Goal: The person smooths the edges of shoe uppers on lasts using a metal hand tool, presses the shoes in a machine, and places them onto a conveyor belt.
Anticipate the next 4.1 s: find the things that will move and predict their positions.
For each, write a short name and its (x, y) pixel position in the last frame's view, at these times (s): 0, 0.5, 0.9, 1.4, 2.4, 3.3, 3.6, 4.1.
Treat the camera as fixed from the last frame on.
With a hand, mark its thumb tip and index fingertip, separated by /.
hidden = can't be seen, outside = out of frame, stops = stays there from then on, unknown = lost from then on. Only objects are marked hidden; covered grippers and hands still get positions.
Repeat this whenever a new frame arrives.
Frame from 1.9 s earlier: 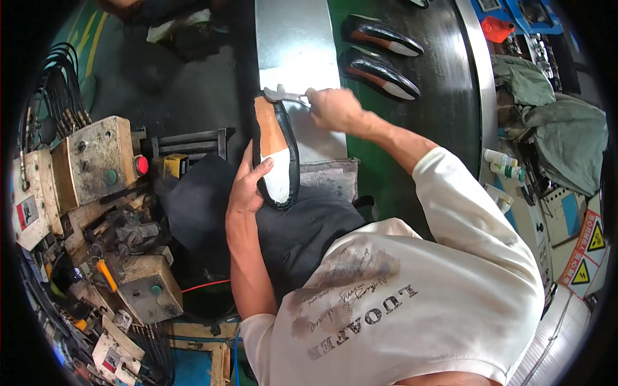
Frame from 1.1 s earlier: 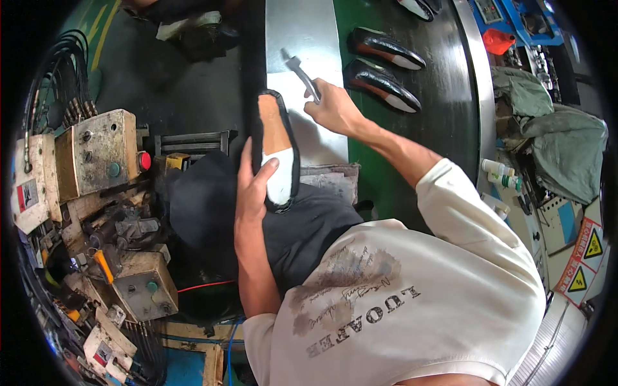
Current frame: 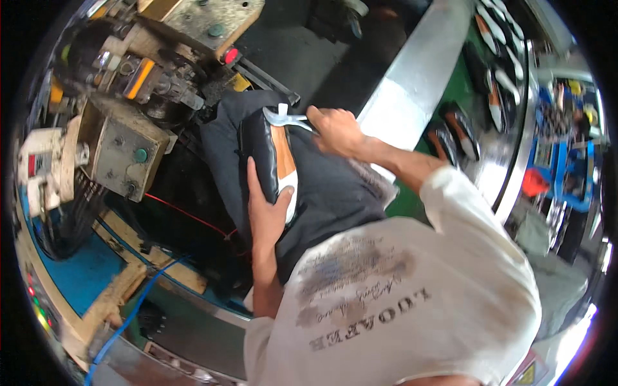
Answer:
metal lasting pliers: (288, 120) (300, 150) (292, 156) (295, 152) (290, 165) (286, 166) (279, 177) (286, 166)
black shoe with tan and white insole: (273, 162) (268, 162) (271, 163) (261, 164) stops
left hand: (285, 189)/(246, 157) (286, 194)/(245, 163) (289, 193)/(246, 163) (275, 188)/(241, 164) (268, 175)/(237, 164) (267, 182)/(238, 168) (272, 181)/(239, 164) (274, 179)/(239, 165)
right hand: (313, 131)/(311, 117) (311, 163)/(312, 148) (318, 163)/(317, 150) (325, 170)/(321, 156) (310, 170)/(316, 164) (308, 173)/(319, 166) (311, 174)/(311, 163) (308, 176)/(323, 173)

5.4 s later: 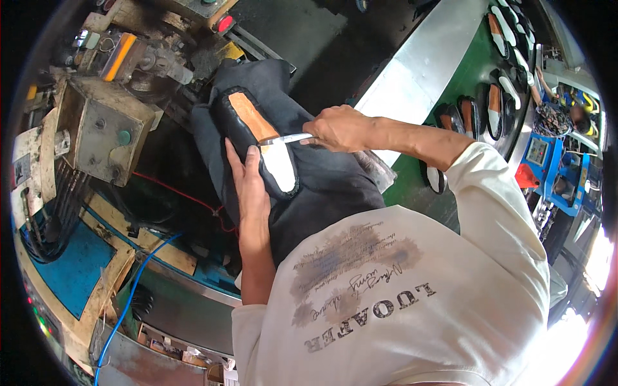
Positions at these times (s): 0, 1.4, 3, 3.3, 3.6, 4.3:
metal lasting pliers: (288, 139) (258, 129) (305, 113) (339, 110) (297, 125) (286, 113)
black shoe with tan and white insole: (259, 141) (258, 138) (244, 157) (285, 123) (278, 129) (272, 124)
left hand: (252, 146)/(236, 138) (279, 166)/(233, 141) (243, 114)/(236, 80) (297, 153)/(258, 109) (290, 156)/(254, 119) (277, 146)/(255, 110)
right hand: (305, 145)/(319, 136) (280, 145)/(297, 134) (308, 130)/(326, 147) (349, 132)/(356, 119) (325, 136)/(323, 119) (321, 119)/(318, 103)

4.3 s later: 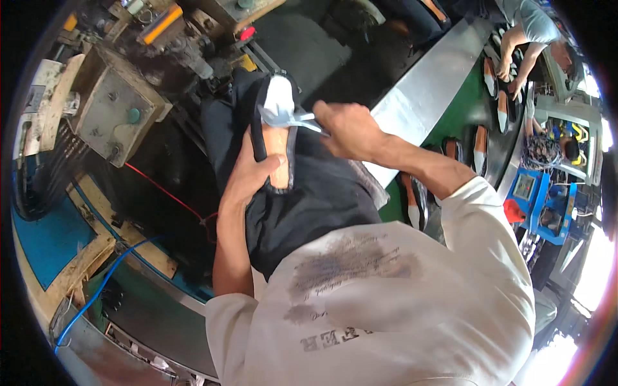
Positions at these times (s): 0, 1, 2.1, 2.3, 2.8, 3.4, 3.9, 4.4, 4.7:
metal lasting pliers: (292, 119) hidden (377, 152) (377, 152) (377, 152) (371, 156) (426, 132) (461, 114) (446, 105)
black shoe with tan and white insole: (275, 131) (305, 130) (297, 154) (293, 162) (313, 148) (378, 137) (376, 141) (374, 137) (369, 137)
left hand: (278, 151)/(260, 116) (305, 141)/(288, 86) (265, 113)/(273, 91) (264, 120)/(263, 96) (325, 154)/(290, 109) (378, 145)/(370, 124) (377, 148)/(371, 126) (379, 146)/(368, 120) (367, 147)/(363, 122)
right hand: (323, 129)/(323, 113) (326, 151)/(330, 109) (315, 137)/(296, 97) (275, 108)/(255, 91) (328, 90)/(304, 80) (361, 166)/(372, 155) (421, 128)/(411, 140) (450, 120)/(426, 131) (434, 113)/(419, 122)

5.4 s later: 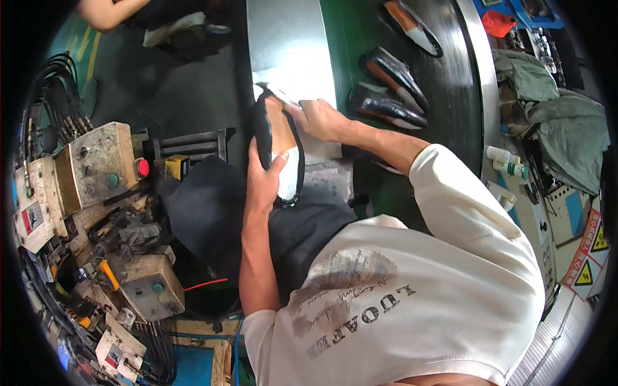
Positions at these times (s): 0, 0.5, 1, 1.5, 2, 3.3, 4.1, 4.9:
metal lasting pliers: (286, 99) (299, 65) (298, 70) (291, 85) (308, 109) (292, 150) stops
black shoe with tan and white insole: (280, 148) (282, 145) (277, 148) (277, 147) (263, 149) (195, 265) (215, 286) (233, 274)
left hand: (285, 154)/(267, 136) (283, 150)/(265, 133) (281, 155)/(263, 140) (279, 155)/(264, 139) (274, 163)/(249, 140) (228, 264)/(187, 290) (260, 309)/(222, 312) (217, 302)/(204, 300)
right hand: (295, 106)/(298, 109) (298, 84)/(301, 101) (306, 82)/(301, 107) (302, 99)/(303, 120) (313, 117)/(324, 111) (220, 281)/(185, 237) (194, 263)/(192, 257) (263, 268)/(229, 246)

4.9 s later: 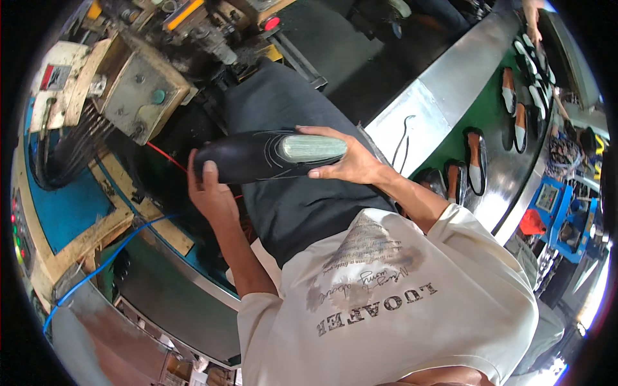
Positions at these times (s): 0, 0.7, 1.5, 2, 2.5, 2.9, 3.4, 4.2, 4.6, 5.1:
black shoe with tan and white insole: (268, 156) (295, 115) (315, 128) (309, 145) (227, 168) (188, 214) (196, 297) (187, 323) stops
left hand: (210, 162)/(196, 149) (216, 74)/(234, 74) (260, 80)/(259, 81) (261, 134)/(244, 98) (161, 154)/(183, 122) (171, 211)/(169, 201) (224, 308)/(218, 299) (238, 297)/(238, 293) (381, 273)/(376, 269) (309, 300)/(300, 305)
right hand: (312, 179)/(301, 134) (306, 183)/(322, 122) (322, 179)/(312, 148) (326, 205)/(328, 149) (293, 196)/(284, 145) (261, 182)/(233, 161) (279, 135)/(274, 138) (273, 130)/(271, 134) (275, 132)/(270, 138) (263, 141)/(260, 146)

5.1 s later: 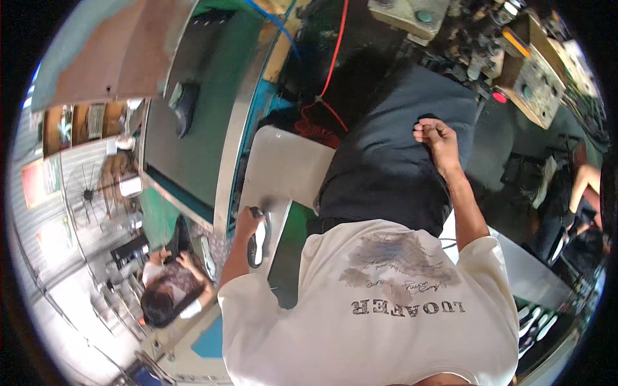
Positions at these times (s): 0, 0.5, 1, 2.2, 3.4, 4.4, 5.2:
black shoe with all-white insole: (256, 238) (286, 67) (295, 105) (236, 216) hidden hidden hidden
black loafer with tan and white insole: hidden hidden hidden (243, 298) (436, 120) (548, 22) (529, 14)
left hand: (263, 215)/(252, 208) (227, 104)/(236, 94) (254, 150)/(253, 135) (349, 281)/(345, 272) (446, 58)/(454, 45) (454, 107)/(459, 95) (440, 90)/(443, 81)
right hand: (426, 124)/(419, 122) (341, 121)/(341, 105) (298, 114)/(296, 103) (358, 115)/(349, 114) (430, 133)/(449, 105) (526, 41)/(541, 23) (495, 27)/(521, 13)

